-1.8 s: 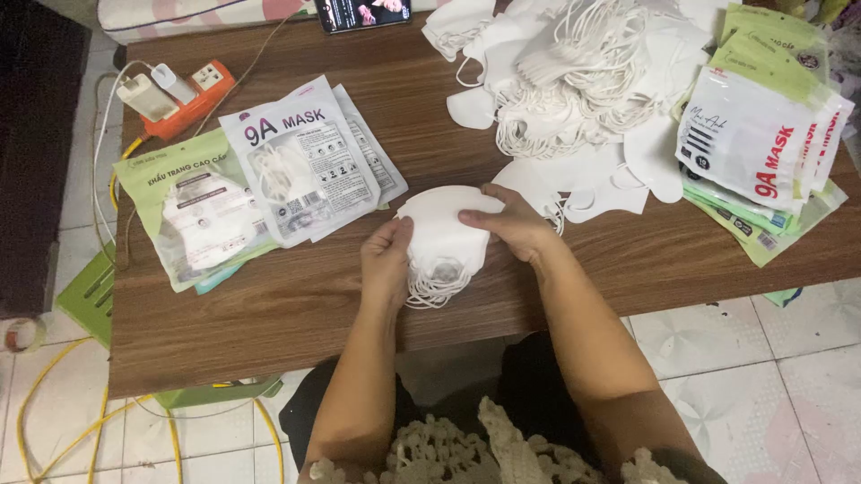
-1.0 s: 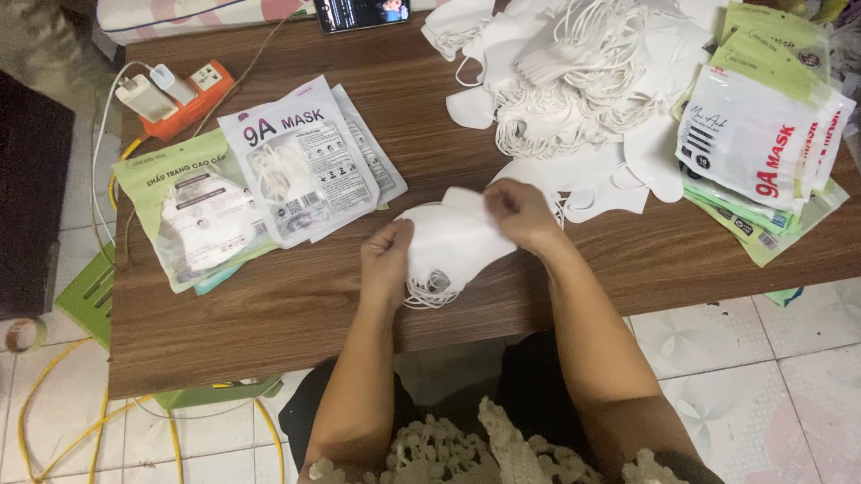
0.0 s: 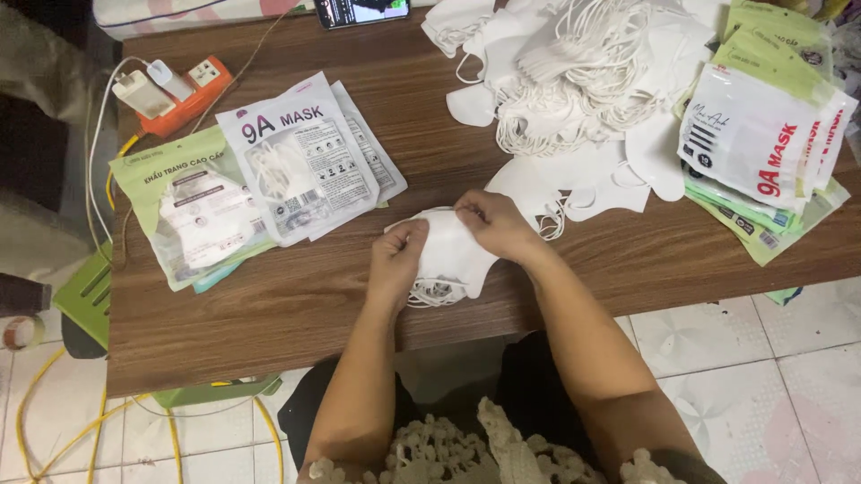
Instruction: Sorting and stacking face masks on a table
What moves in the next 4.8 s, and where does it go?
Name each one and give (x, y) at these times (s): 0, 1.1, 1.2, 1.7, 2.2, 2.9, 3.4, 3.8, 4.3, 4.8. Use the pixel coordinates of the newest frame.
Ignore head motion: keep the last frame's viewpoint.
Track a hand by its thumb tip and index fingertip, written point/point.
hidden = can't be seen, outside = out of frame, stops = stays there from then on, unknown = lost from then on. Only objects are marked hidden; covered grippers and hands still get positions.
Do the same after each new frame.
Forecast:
white folded mask: (451, 250) (439, 239) (438, 238) hidden hidden hidden hidden hidden hidden hidden
white folded mask: (522, 188) (512, 195) (515, 184) (443, 215) (436, 226) (432, 227) hidden hidden hidden hidden
white folded mask: hidden hidden hidden (522, 191) (509, 201) (506, 194) (442, 205) (431, 219) (437, 228) (435, 226)
left hand: (420, 222)/(429, 226) (412, 242)/(415, 225) (409, 243)/(412, 224) (410, 222)/(410, 221) (398, 222)/(398, 222) (394, 222)/(397, 225) (390, 217)/(395, 218) (387, 216)/(392, 217) (396, 221)/(400, 223) (398, 221)/(402, 221)
right hand: (463, 217)/(458, 216) (525, 183)/(537, 172) (528, 171)/(538, 169) (466, 199)/(470, 191) (516, 206)/(533, 176) (529, 175)/(539, 172) (468, 193)/(473, 185) (448, 213)/(455, 203) (514, 202)/(532, 169) (529, 162)/(548, 142)

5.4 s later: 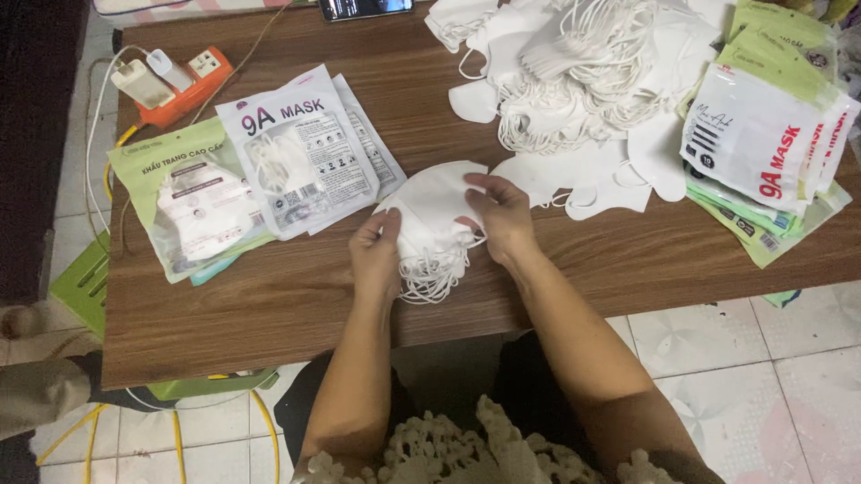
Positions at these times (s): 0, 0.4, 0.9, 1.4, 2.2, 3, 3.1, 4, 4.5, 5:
stack of white masks: (432, 245) (431, 240) (432, 239) (435, 242) (433, 242) (380, 212) (384, 214) (458, 243) (460, 245) (454, 252)
small bunch of white masks: hidden hidden hidden hidden hidden (425, 265) (425, 267) (528, 184) (537, 172) (537, 172)
white folded mask: (527, 176) (527, 176) (506, 194) (497, 201) (471, 181) (370, 191) (376, 195) (460, 230) (463, 231) hidden
white folded mask: hidden hidden hidden hidden hidden hidden hidden hidden (538, 170) (492, 220)
left hand: (391, 211)/(397, 214) (390, 209)/(393, 212) (392, 213)/(392, 214) (408, 228)/(401, 201) (406, 216)/(408, 210) (318, 207)/(329, 200) (324, 207)/(334, 201) (427, 220)/(430, 224) (438, 221)/(443, 222) (424, 218)/(438, 218)
right hand: (466, 192)/(469, 175) (458, 199)/(461, 182) (510, 198)/(536, 163) (508, 202)/(521, 175) (493, 187)/(495, 170) (429, 253)/(439, 214) (427, 255)/(438, 220) (556, 183)/(570, 157) (572, 157)/(568, 145) (519, 192)/(513, 189)

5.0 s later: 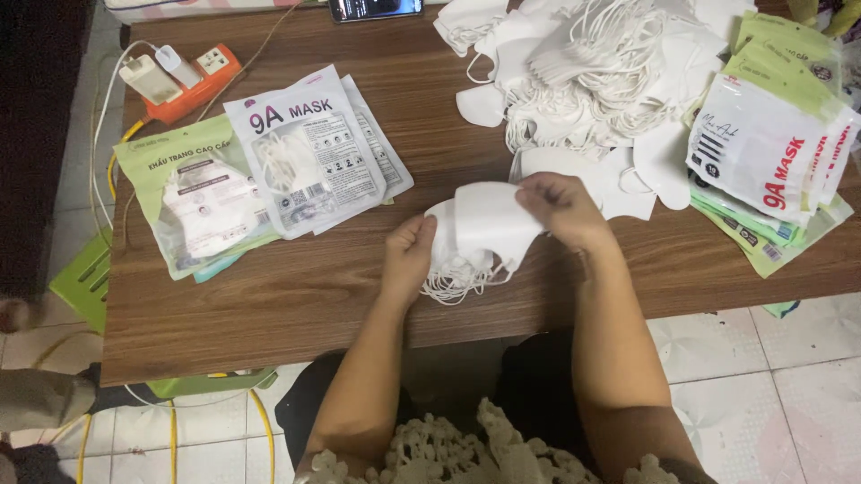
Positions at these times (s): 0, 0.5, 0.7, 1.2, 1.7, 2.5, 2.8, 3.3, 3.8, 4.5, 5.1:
stack of white masks: (455, 255) (458, 261) (458, 261) (450, 253) (460, 249) (484, 238) stops
white folded mask: (494, 225) (470, 236) (470, 237) (392, 196) (392, 205) (423, 230) (422, 248) hidden hidden hidden hidden
thin stack of white masks: hidden hidden hidden hidden hidden hidden hidden (449, 262) (434, 242) (422, 238) (420, 237)
white folded mask: hidden hidden hidden hidden (459, 232) (504, 214) (469, 253) (460, 255) (441, 232) (425, 230) (422, 230)
white folded mask: hidden hidden hidden hidden hidden hidden hidden hidden hidden (489, 218) (503, 232)
left hand: (426, 221)/(440, 221) (431, 223)/(444, 219) (434, 225)/(445, 220) (337, 203)/(351, 199) (344, 206)/(357, 200) (402, 218)/(410, 215) (416, 226)/(426, 221) (425, 233)/(433, 224) (401, 222)/(408, 216) stops
right hand: (522, 198)/(515, 194) (496, 210)/(493, 209) (495, 213)/(491, 210) (470, 222)/(474, 208) (463, 242)/(477, 206) (515, 190)/(519, 179) (474, 228)/(474, 218) (463, 229)/(467, 220) (482, 212)/(479, 203) (493, 221)/(506, 193) (497, 213)/(504, 203)

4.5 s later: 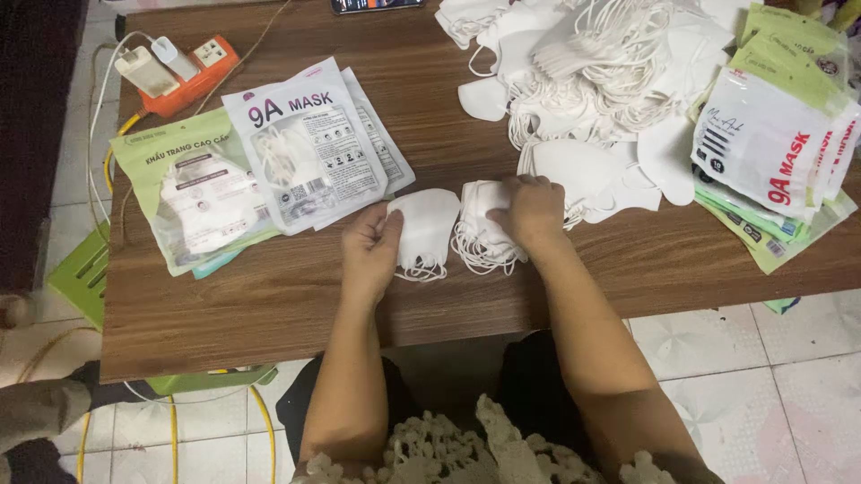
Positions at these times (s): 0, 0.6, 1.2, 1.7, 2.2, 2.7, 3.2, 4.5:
thin stack of white masks: (422, 233) (420, 232) (437, 264) (442, 262) (425, 242) (428, 244) (426, 247) (428, 252)
white folded mask: (490, 212) (504, 226) (456, 257) (453, 256) (428, 235) (430, 236) (429, 238) hidden
white folded mask: hidden hidden hidden hidden (492, 215) (489, 216) (489, 247) (434, 244)
left hand: (397, 215)/(405, 208) (403, 216)/(410, 209) (420, 232)/(434, 224) (432, 233)/(438, 220) (400, 220)/(404, 211) (408, 222)/(413, 217) stops
right hand: (493, 215)/(506, 187) (498, 207)/(505, 197) (448, 239)/(455, 226) (444, 236)/(452, 225) (503, 211)/(508, 185) (499, 211)/(506, 193) (489, 220)/(491, 205) (476, 204)/(476, 197)

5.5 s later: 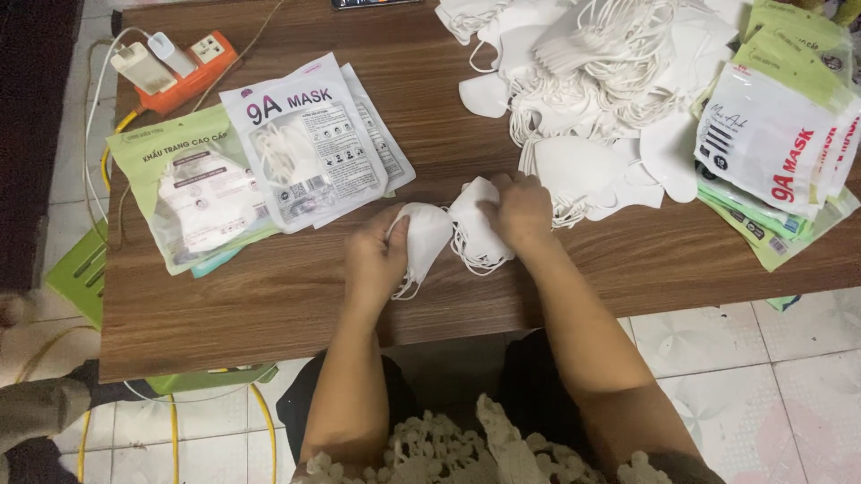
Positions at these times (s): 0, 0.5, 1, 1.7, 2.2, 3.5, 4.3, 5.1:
thin stack of white masks: (421, 247) (422, 248) (420, 258) (437, 267) (416, 247) (419, 261) (433, 264) (418, 248)
white folded mask: (480, 216) (478, 220) (463, 258) (449, 262) (421, 237) hidden hidden hidden
white folded mask: hidden hidden hidden (511, 208) (487, 218) (453, 254) (446, 257) (423, 240)
left hand: (402, 220)/(407, 211) (404, 221)/(409, 212) (411, 224)/(418, 219) (430, 231)/(432, 220) (391, 222)/(394, 211) (409, 228)/(416, 218) (427, 234)/(425, 216) (388, 221)/(390, 208)
right hand: (488, 203)/(495, 183) (488, 198)/(490, 187) (450, 224)/(449, 217) (430, 228)/(439, 220) (499, 204)/(500, 189) (446, 225)/(451, 219) (431, 236)/(442, 226) (490, 218)/(493, 180)

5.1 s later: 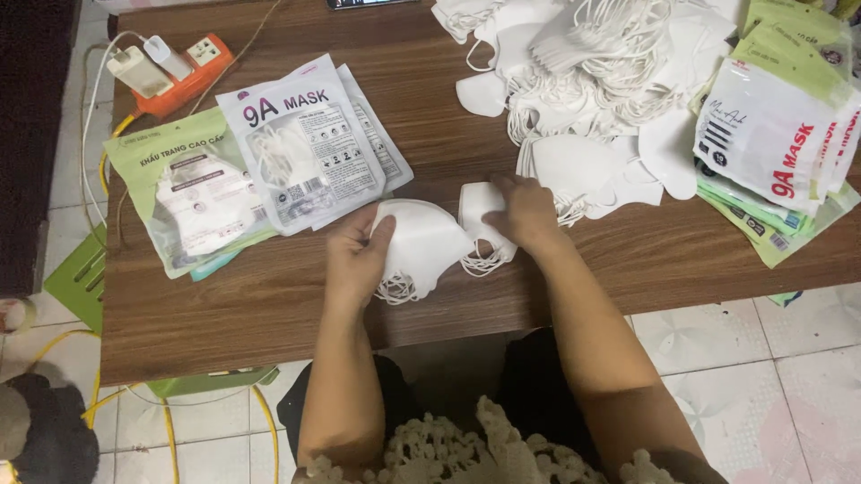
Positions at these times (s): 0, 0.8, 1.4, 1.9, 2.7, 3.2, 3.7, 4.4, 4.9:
thin stack of white masks: (417, 249) (417, 247) (431, 265) (434, 262) (415, 242) (417, 244) (415, 244) (434, 270) (438, 265)
white folded mask: (484, 215) (491, 205) (452, 258) (447, 254) (418, 234) (420, 236) (418, 234) hidden hidden
white folded mask: hidden hidden (499, 207) (499, 207) (499, 207) (483, 217) hidden (457, 263) (463, 255)
left hand: (388, 222)/(389, 209) (393, 222)/(395, 210) (416, 227)/(425, 215) (420, 230)/(420, 217) (385, 214)/(384, 201) (392, 217)/(392, 204) (392, 218)/(393, 207) (421, 231)/(427, 217) (421, 236)/(420, 216)
right hand: (490, 218)/(493, 180) (509, 180)/(511, 169) (446, 235)/(452, 227) (443, 234)/(451, 226) (493, 217)/(496, 192) (496, 220)/(498, 211) (488, 222)/(488, 191) (439, 240)/(446, 233) (442, 238)/(448, 225)

